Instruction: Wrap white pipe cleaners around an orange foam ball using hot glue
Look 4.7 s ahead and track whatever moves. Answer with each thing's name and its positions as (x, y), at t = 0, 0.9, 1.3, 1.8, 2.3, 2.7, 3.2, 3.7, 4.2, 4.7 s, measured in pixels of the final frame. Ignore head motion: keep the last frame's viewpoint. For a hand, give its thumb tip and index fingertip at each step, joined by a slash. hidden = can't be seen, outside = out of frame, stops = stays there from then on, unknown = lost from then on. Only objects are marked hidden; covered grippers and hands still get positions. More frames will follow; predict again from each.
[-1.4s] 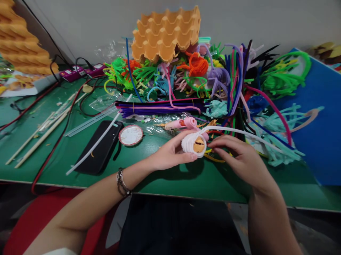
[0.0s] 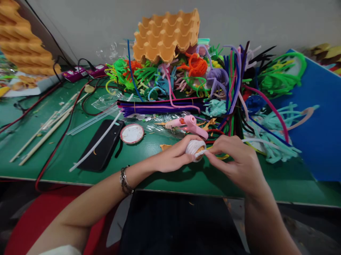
orange ball wrapped in white pipe cleaner: (196, 149) (197, 154) (197, 154) (195, 153) (196, 157) (197, 156) (195, 149) (195, 149) (194, 152) (198, 151)
left hand: (195, 159)/(202, 144) (192, 162)/(203, 151) (193, 160)/(201, 146) (189, 160)/(195, 143) (194, 156)/(206, 142) (191, 157)/(205, 148) (191, 154)/(205, 140) (194, 145)/(201, 141) (193, 148)/(200, 142) (193, 137)/(204, 143)
right hand: (205, 151)/(210, 159) (206, 154)/(207, 157) (213, 150)/(207, 153) (189, 162)/(195, 143) (194, 163)/(191, 147) (195, 162)/(192, 144) (199, 157)/(196, 146) (195, 156)/(194, 146) (191, 159)/(193, 144) (196, 158)/(196, 142)

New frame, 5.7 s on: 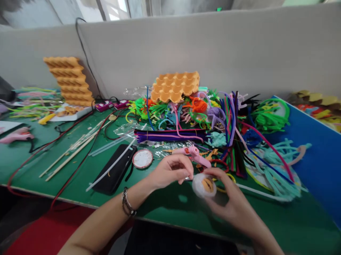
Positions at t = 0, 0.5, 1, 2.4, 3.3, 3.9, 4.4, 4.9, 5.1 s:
orange ball wrapped in white pipe cleaner: (205, 186) (197, 185) stops
long translucent glue stick: (108, 145) (108, 145) (108, 145) (108, 145) (117, 140) (95, 122) (176, 140) (208, 147) (210, 148)
left hand: (193, 173)/(188, 175) (193, 185)/(185, 182) (170, 176)/(159, 191) (97, 139)/(98, 137) (115, 140)/(109, 148) (80, 143)/(78, 151) (163, 161)/(164, 157) (192, 156)/(194, 151) (194, 154)/(195, 150)
right hand: (207, 194)/(204, 174) (197, 190)/(194, 175) (201, 192)/(201, 173) (205, 188)/(207, 172) (206, 186)/(206, 174) (229, 182)/(223, 178) (221, 166)/(214, 169) (216, 170)/(210, 169) (219, 165)/(212, 166)

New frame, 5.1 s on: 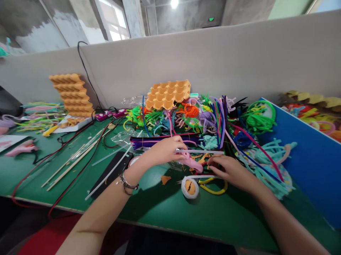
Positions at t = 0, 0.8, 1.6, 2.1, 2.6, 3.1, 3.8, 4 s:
long translucent glue stick: (200, 152) (219, 143) (243, 149) (240, 145) (243, 154) (237, 147) (225, 142) (227, 143)
left hand: (185, 158)/(186, 153) (194, 152)/(191, 159) (186, 161)/(185, 155) (186, 159)/(186, 156) stops
right hand: (210, 167)/(205, 168) (219, 163)/(211, 153) (251, 142)/(237, 149) (249, 139)/(236, 146) (251, 150)/(235, 158) (241, 143)/(231, 152) (218, 143)/(216, 149) (216, 142)/(215, 148)

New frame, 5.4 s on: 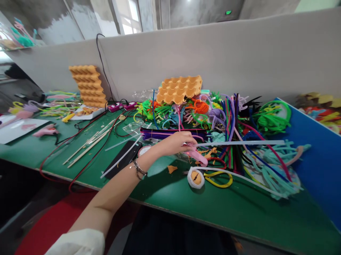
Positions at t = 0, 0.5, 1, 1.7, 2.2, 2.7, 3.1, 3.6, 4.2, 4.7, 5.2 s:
orange ball wrapped in white pipe cleaner: (196, 178) (196, 178) (196, 178) (196, 178) (196, 178) (196, 178) (196, 178) (196, 178) (197, 177) (193, 184) (181, 157)
pink hot glue gun: (191, 151) (191, 151) (190, 151) (185, 149) (184, 151) (184, 149) (190, 143) (217, 128) (234, 132) (200, 146) (245, 137)
long translucent glue stick: (240, 143) (241, 145) (236, 141) (214, 146) (219, 142) (231, 146) (251, 133) (290, 134) (293, 132) (269, 142) (295, 134)
left hand: (194, 148)/(196, 149) (195, 149)/(196, 149) (193, 150)/(195, 147) (188, 151)/(188, 148) (188, 152)/(188, 149) (186, 151)/(186, 147) (194, 145)/(194, 142) (194, 137)/(197, 127) (197, 186)/(193, 173) (195, 194)/(188, 176) (183, 165)/(174, 153)

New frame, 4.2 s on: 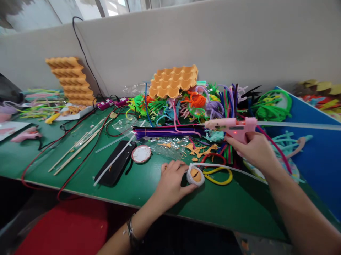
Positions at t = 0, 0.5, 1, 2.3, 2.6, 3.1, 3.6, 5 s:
orange ball wrapped in white pipe cleaner: (196, 176) (192, 187) (177, 159) (179, 166) (178, 167) (178, 170) (176, 166) (175, 161)
pink hot glue gun: (234, 127) (197, 143) (248, 133) (241, 148) (242, 148) (245, 150) (247, 149) (246, 156)
long translucent glue stick: (301, 125) (273, 136) (308, 128) (305, 136) (307, 135) (311, 136) (311, 137) (307, 141)
left hand: (196, 186)/(191, 172) (195, 198)/(186, 178) (180, 168)/(170, 154) (180, 180)/(172, 158) (178, 181)/(173, 159) (179, 185)/(170, 163) (177, 181)/(169, 160) (177, 175)/(168, 158)
right hand: (224, 138)/(234, 144) (195, 149)/(198, 150) (221, 148)/(236, 153) (231, 161)/(245, 174) (236, 163)/(251, 177) (237, 167)/(255, 181) (241, 166)/(255, 180) (238, 171)/(251, 186)

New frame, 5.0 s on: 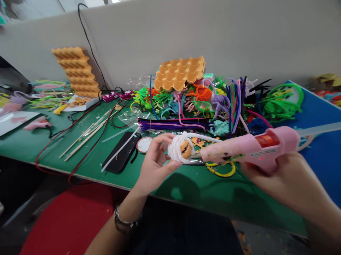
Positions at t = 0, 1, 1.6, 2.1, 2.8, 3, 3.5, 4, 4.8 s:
pink hot glue gun: (253, 147) (246, 147) (243, 147) (243, 146) (242, 147) stops
right hand: (243, 160)/(256, 175) (241, 161)/(255, 175) (238, 160)/(253, 173) (239, 161)/(256, 175) (241, 163)/(254, 174) (239, 162)/(252, 172) (236, 161)/(249, 172) (241, 161)/(248, 170) (239, 163)/(255, 175)

